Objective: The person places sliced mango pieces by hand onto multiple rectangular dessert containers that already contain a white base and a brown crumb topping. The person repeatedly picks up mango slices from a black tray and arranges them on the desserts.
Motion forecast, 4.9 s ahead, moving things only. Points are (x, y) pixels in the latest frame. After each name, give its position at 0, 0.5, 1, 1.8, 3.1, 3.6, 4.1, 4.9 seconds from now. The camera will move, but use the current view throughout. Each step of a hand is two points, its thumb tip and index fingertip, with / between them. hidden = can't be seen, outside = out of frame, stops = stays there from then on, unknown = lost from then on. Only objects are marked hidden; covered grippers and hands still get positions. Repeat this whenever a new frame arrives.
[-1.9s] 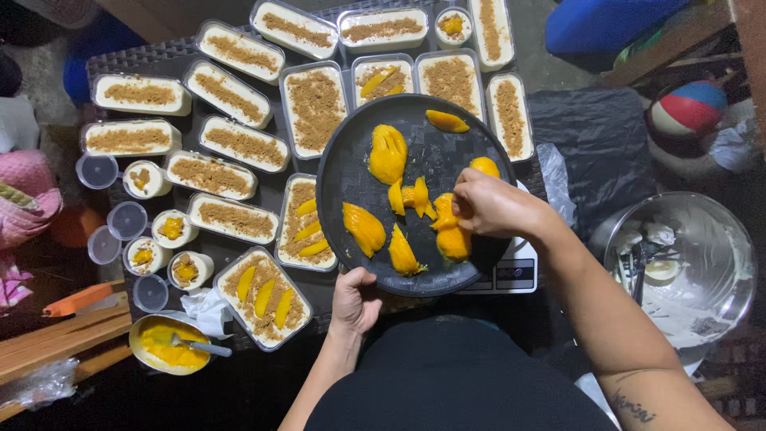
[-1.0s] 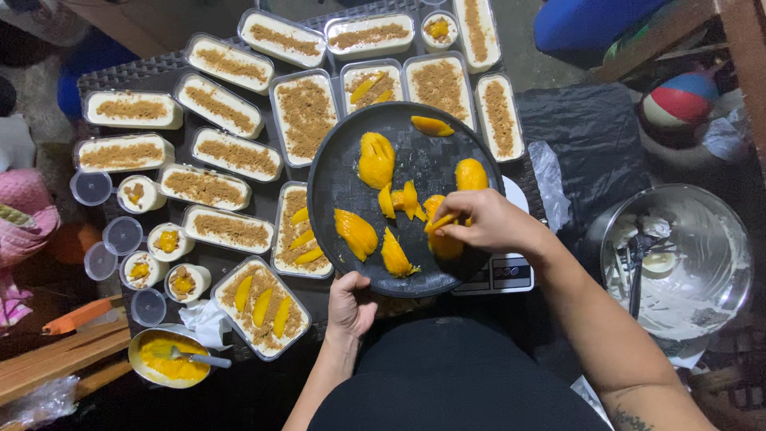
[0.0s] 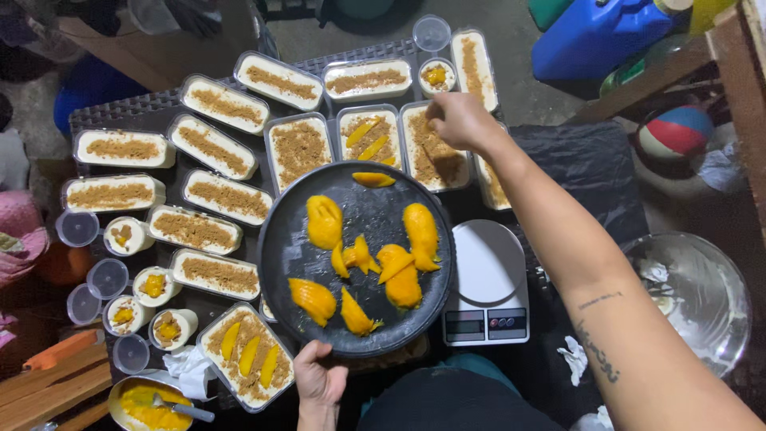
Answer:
round black tray: (356, 259) (338, 256) (349, 251) (375, 240) (342, 256) (365, 244) (383, 253) (335, 259)
mango slice: (423, 168) (417, 131) (426, 122) stops
mango slice: (396, 267) (379, 261) (389, 258) (404, 261) (432, 145) stops
mango slice: hidden hidden hidden hidden hidden (369, 242) (385, 258) (459, 151)
left hand: (325, 342)/(327, 324) (314, 346)/(312, 314) (320, 338)/(322, 309) (341, 325)/(346, 307) (324, 344)/(323, 314) (338, 335)/(345, 312) (344, 337)/(351, 318) (314, 348)/(311, 316)
right hand: (433, 124)/(431, 116) (430, 120)/(429, 111) (449, 98)/(444, 98) (413, 253)/(405, 244) (448, 130)/(443, 125) (402, 221)/(387, 211) (395, 270)/(385, 259) (468, 147)/(462, 137)

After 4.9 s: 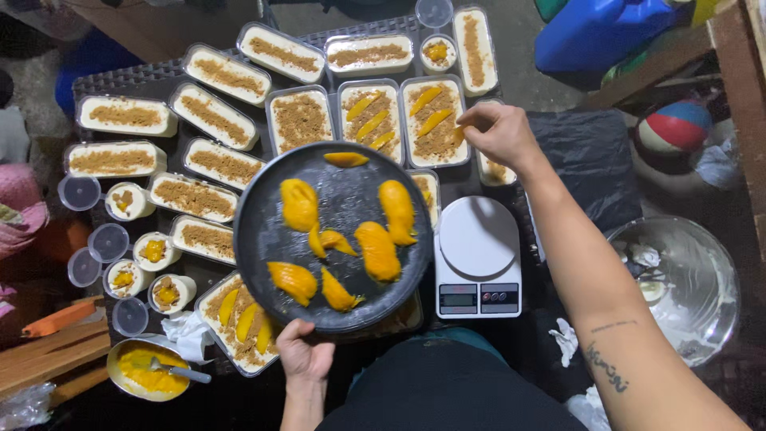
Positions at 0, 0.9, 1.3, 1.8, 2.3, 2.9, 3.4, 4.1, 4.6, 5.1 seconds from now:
round black tray: (333, 238) (309, 244) (347, 225) (377, 240) (420, 277) (462, 297) (454, 319) outside outside (334, 411)
mango slice: (458, 134) (440, 147) (437, 129) stops
mango slice: hidden hidden hidden hidden hidden hidden (388, 325) (395, 417) outside (239, 418)
left hand: (310, 324)/(308, 294) (298, 334)/(289, 300) (326, 317)/(328, 289) (343, 332)/(340, 319) (365, 347)/(369, 319) (374, 341)/(388, 318) (368, 356)/(376, 342) outside/(375, 428) outside outside/(267, 416)
right hand: (467, 128)/(461, 118) (461, 125)/(461, 119) (425, 189)/(419, 180) (337, 291)/(327, 282) (350, 299)/(347, 282) (388, 322)/(395, 291) (397, 341)/(402, 327) (400, 429)/(403, 416) outside/(330, 430) (249, 426)/(252, 407)

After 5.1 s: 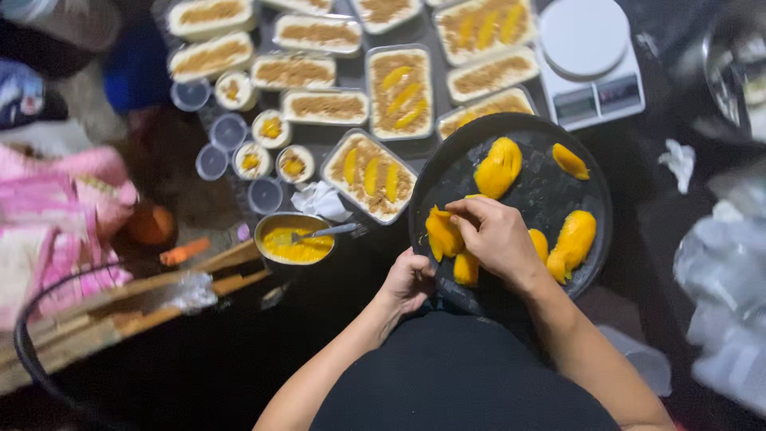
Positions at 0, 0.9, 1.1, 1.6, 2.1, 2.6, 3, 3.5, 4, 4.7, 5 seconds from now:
round black tray: (510, 215) (632, 233) (628, 215) (595, 173) (509, 165) (418, 147) (348, 157) (356, 155) (369, 153) (383, 151) (415, 128)
mango slice: (442, 215) (685, 158) (718, 141) outside (668, 98) outside outside outside (514, 5) outside outside
left hand: (429, 270)/(443, 244) (538, 264)/(550, 245) (541, 256)/(556, 234) (527, 244)/(536, 214) (470, 246)/(473, 233) (393, 235)/(395, 216) (352, 249)/(342, 221) (367, 244)/(355, 218) (379, 240)/(365, 214) (385, 237)/(377, 215) (408, 216)/(407, 198)
right hand: (455, 217)/(450, 205) (606, 191)/(601, 184) (615, 179)/(607, 172) (617, 151)/(608, 142) (570, 126)/(559, 121) (548, 67)/(541, 59) (568, 50)/(565, 41) (501, 63)/(498, 60) (488, 70)/(485, 67) (520, 51)/(514, 49) (534, 36)/(526, 30)

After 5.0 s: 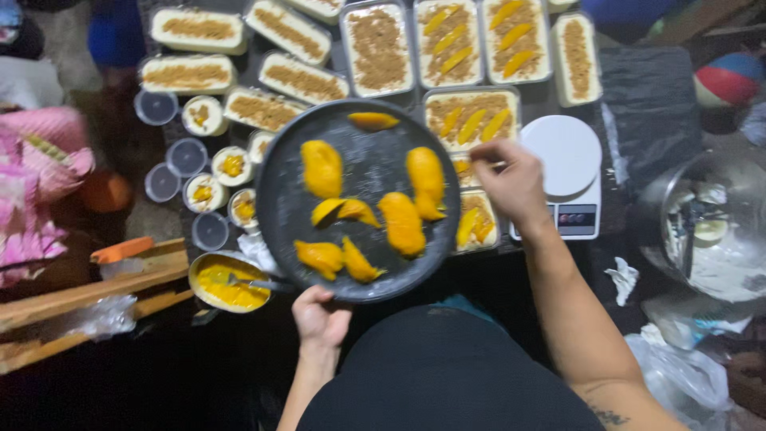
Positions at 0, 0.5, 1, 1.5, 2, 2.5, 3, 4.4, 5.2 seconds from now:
round black tray: (358, 201) (415, 195) (428, 207) (428, 194) (427, 198) (432, 199) (434, 200) (305, 209) (312, 210)
mango slice: hidden hidden hidden hidden hidden (356, 237) (361, 233) (454, 177) (465, 171)
left hand: (326, 289)/(332, 269) (369, 280)/(365, 277) (373, 285)/(379, 275) (375, 277)/(382, 267) (379, 273)/(384, 254) (381, 275)/(386, 257) (381, 278)/(382, 250) (286, 302)/(284, 270) (291, 302)/(289, 267)
right hand: (479, 161)/(473, 152) (390, 211)/(388, 194) (385, 209)/(383, 201) (381, 239)/(373, 227) (365, 247)/(362, 226) (370, 247)/(365, 228) (374, 236)/(370, 225) (459, 173)/(462, 166) (490, 155)/(484, 146)

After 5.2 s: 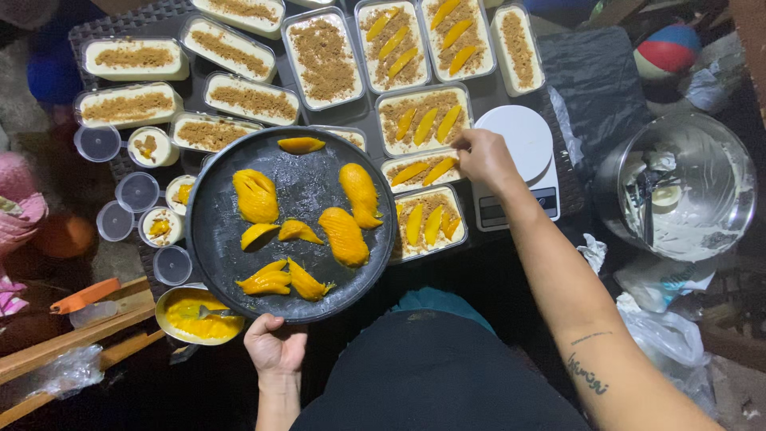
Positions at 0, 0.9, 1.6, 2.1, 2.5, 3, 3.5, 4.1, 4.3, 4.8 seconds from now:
round black tray: (291, 224) (365, 192) (362, 195) (360, 194) (362, 193) (366, 197) (357, 197) (392, 178) (418, 194) (492, 173)
mango slice: hidden (359, 253) (358, 255) (368, 239) (362, 241) (366, 240) (390, 240) (417, 248) (429, 248) (509, 200)
mango slice: hidden hidden hidden (354, 243) (352, 246) (358, 246) (368, 239) (397, 233) (411, 240) (486, 213)
left hand: (277, 320)/(273, 285) (347, 289)/(344, 279) (342, 283)/(344, 264) (339, 284)/(345, 261) (344, 285)/(345, 268) (351, 287)/(353, 260) (356, 289)/(355, 260) (364, 272)/(369, 249) (371, 271)/(382, 253) (440, 246)/(449, 225)
right hand: (462, 152)/(455, 144) (355, 267)/(362, 245) (357, 254)/(352, 242) (361, 251)/(355, 233) (368, 248)/(361, 232) (371, 245)/(368, 235) (376, 225)/(366, 217) (428, 248)/(421, 239) (438, 238)/(432, 233) (523, 191)/(513, 184)

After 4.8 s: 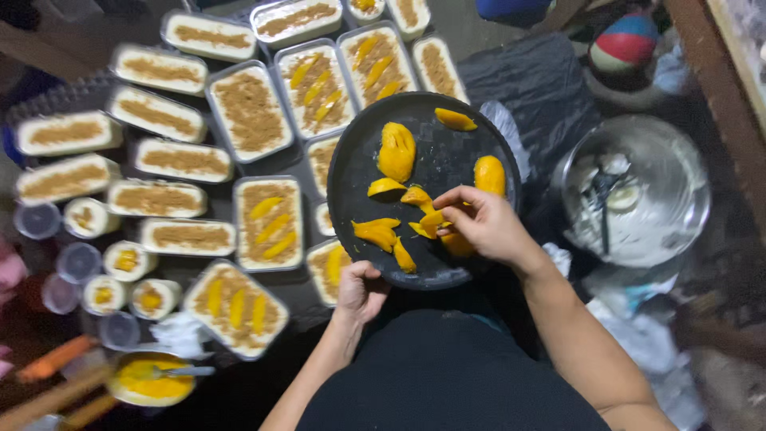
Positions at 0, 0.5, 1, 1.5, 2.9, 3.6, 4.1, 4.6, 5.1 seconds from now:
round black tray: (424, 190) (455, 191) (437, 202) (421, 232) (430, 197) (452, 176) (452, 169) (449, 173) (431, 187)
mango slice: (432, 221) (506, 206) (516, 123) (444, 65) (454, 61) stops
mango slice: (421, 231) (458, 224) (452, 237) (438, 267) (445, 235) (472, 201) (479, 216) (485, 191) (492, 167)
left hand: (376, 268)/(385, 246) (424, 266)/(429, 246) (411, 278)/(415, 259) (394, 312)/(392, 291) (405, 284)/(406, 269) (425, 260)/(430, 244) (421, 245)/(429, 220) (416, 241)/(426, 220) (403, 256)/(410, 235)
right hand: (442, 213)/(434, 205) (506, 193)/(496, 188) (522, 120)/(516, 113) (451, 60)/(443, 58) (471, 123)/(467, 115) (486, 209)/(472, 191) (491, 234)/(480, 223) (500, 249)/(486, 239) (513, 178)/(490, 169)

